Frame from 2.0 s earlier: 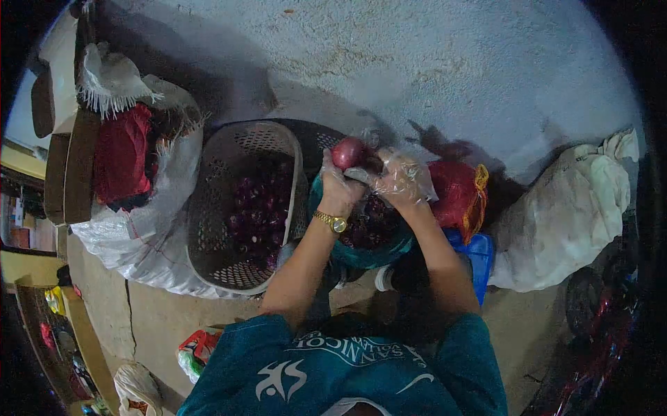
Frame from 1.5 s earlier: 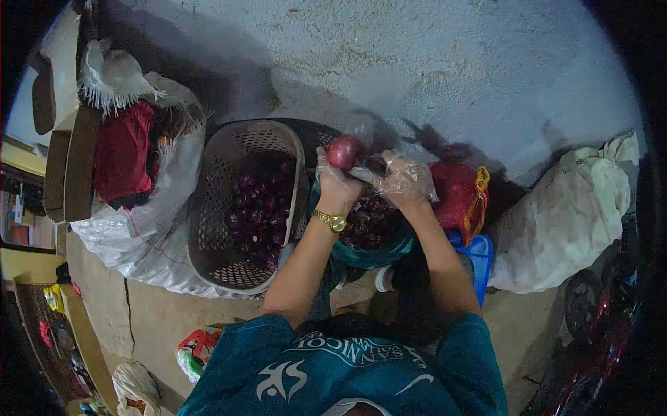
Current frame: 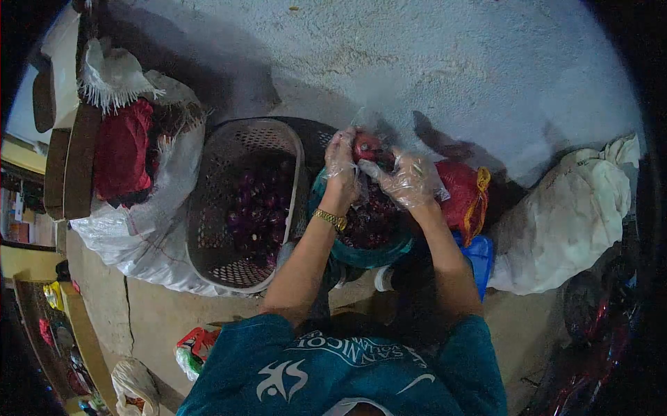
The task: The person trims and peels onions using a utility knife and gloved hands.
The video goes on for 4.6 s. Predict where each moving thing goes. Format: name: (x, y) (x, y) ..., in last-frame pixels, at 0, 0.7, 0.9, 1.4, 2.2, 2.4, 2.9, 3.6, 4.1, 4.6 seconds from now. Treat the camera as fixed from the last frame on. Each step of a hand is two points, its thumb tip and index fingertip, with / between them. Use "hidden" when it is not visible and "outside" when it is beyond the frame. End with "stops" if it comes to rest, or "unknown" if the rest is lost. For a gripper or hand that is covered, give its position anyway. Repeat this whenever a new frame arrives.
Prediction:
red utility knife: (388, 159) (388, 162) (388, 158) (388, 158) (388, 157) (389, 158) (392, 159) (391, 156) (394, 160) (393, 172)
right hand: (363, 166)/(388, 154) (365, 168)/(380, 162) (367, 164)/(391, 153) (367, 164)/(388, 152) (368, 168)/(395, 152) (368, 168)/(397, 153) (372, 159)/(389, 162) (368, 167)/(392, 157) (373, 162)/(393, 158) (378, 177)/(391, 170)

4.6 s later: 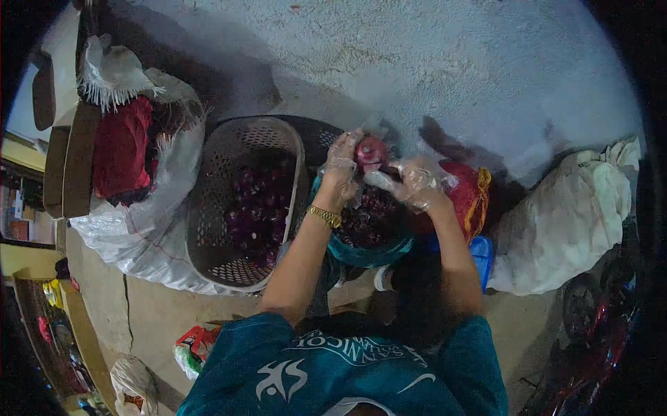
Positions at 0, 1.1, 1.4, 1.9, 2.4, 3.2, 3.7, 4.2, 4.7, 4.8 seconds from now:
red onion: (371, 153) (344, 142) (320, 138) (349, 149) (355, 151) (360, 150) stops
red utility knife: (394, 172) (411, 192) (408, 176) (395, 157) (382, 158) stops
left hand: (359, 132)/(365, 133) (323, 125)/(336, 124) (297, 129)/(316, 122) (333, 130)/(348, 128) (338, 135)/(353, 131) (342, 127)/(362, 133) stops
right hand: (378, 176)/(392, 169) (389, 201)/(394, 192) (383, 182)/(404, 177) (367, 170)/(394, 150) (358, 172)/(381, 156) (357, 171)/(379, 166) (361, 171)/(379, 155) (366, 161)/(380, 154) (361, 171)/(380, 153) (362, 171)/(382, 154)

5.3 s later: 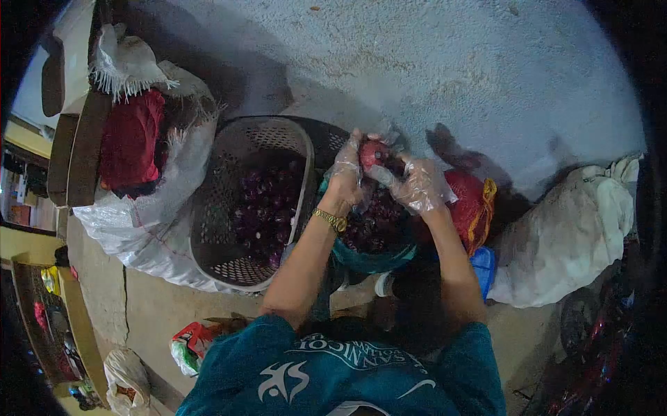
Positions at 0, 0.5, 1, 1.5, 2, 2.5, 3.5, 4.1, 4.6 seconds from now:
red onion: (373, 155) (373, 155) (365, 156) (371, 160) (374, 160) (372, 162) (374, 163) (359, 155) (349, 151)
red utility knife: (397, 164) (397, 167) (395, 181) (398, 166) (399, 170) (398, 167) (399, 177) (406, 198) (407, 196)
left hand: (356, 129)/(379, 139) (357, 129)/(377, 140) (348, 128)/(365, 137) (362, 131)/(380, 142) (368, 131)/(382, 148) (365, 129)/(380, 149) (367, 132)/(382, 152) (341, 123)/(366, 137) (325, 126)/(348, 132)
right hand: (374, 172)/(392, 164) (380, 172)/(392, 168) (371, 188)/(389, 181) (377, 181)/(401, 160) (383, 179)/(393, 168) (381, 183)/(401, 159) (384, 187)/(392, 177) (374, 208)/(389, 199) (379, 199)/(390, 193)

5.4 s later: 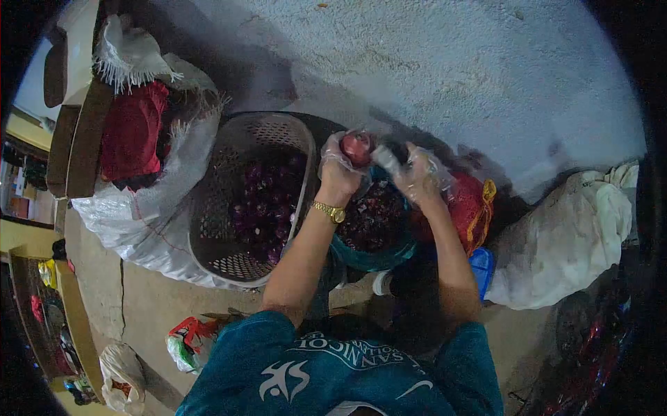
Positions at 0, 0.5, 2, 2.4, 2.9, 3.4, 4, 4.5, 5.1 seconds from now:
red onion: (356, 148) (361, 146) (363, 148) (367, 149) stops
red utility knife: (401, 154) (392, 156) (392, 166) (394, 157) stops
left hand: (340, 135)/(357, 134) (341, 124)/(365, 128) (339, 122)/(366, 131) (343, 122)/(368, 133) (344, 122)/(370, 131) (342, 123)/(370, 134) (341, 123)/(370, 131) (339, 123)/(368, 131) (344, 122)/(373, 131)
right hand: (389, 158)/(404, 148) (365, 170)/(388, 153) (370, 173)/(388, 164) (370, 172)/(393, 155) (373, 165)/(387, 161) (372, 176)/(394, 153) (371, 169)/(393, 160) (373, 171)/(391, 159) (373, 164)/(390, 156)

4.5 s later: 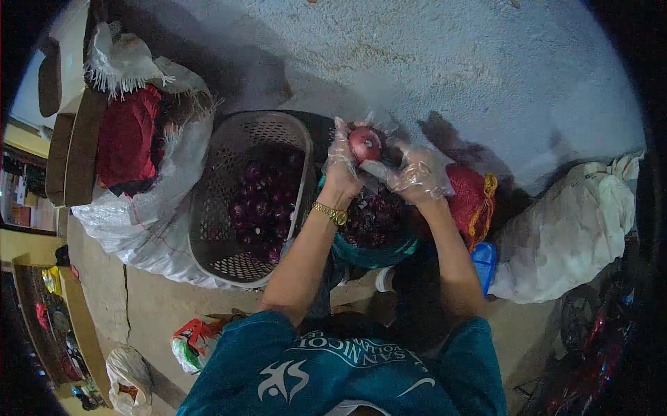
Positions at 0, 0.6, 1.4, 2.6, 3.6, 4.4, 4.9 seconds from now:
red onion: (365, 144) (367, 144) (368, 145) (364, 147) (371, 151) (343, 140) (346, 142)
red utility knife: (394, 155) (396, 156) (395, 155) (393, 168) (401, 159) (416, 150) (413, 126)
left hand: (334, 120)/(364, 127) (339, 119)/(369, 127) (339, 120)/(370, 129) (331, 120)/(365, 125) (344, 117)/(381, 130) (320, 129)/(338, 127) (323, 128)/(342, 127)
right hand: (370, 167)/(389, 154) (369, 161)/(387, 151) (368, 169)/(393, 150) (374, 182)/(396, 169) (378, 180)/(401, 153) (419, 134)/(411, 128) (419, 135)/(412, 128)

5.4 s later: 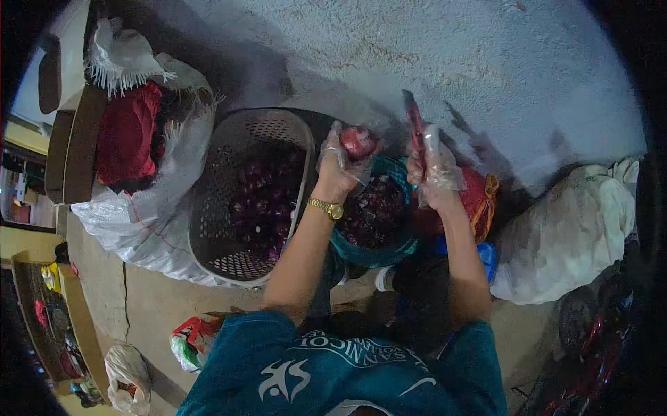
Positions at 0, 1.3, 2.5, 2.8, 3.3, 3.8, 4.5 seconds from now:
red onion: (357, 142) (373, 151) (365, 149) (374, 154) (373, 154) (354, 144) (372, 145)
red utility knife: (416, 127) (401, 160) (398, 157) (402, 157) (400, 165) (397, 178) (407, 153)
left hand: (334, 124)/(353, 126) (354, 122)/(382, 134) (339, 121)/(370, 132) (349, 119)/(383, 135) (349, 121)/(382, 134) (326, 125)/(358, 129) (356, 124)/(376, 130)
right hand: (428, 136)/(412, 137) (376, 174)/(399, 153) (380, 181)/(402, 152) (383, 177)/(401, 147) (383, 177)/(405, 164) (380, 191)/(396, 180) (384, 160)/(411, 147)

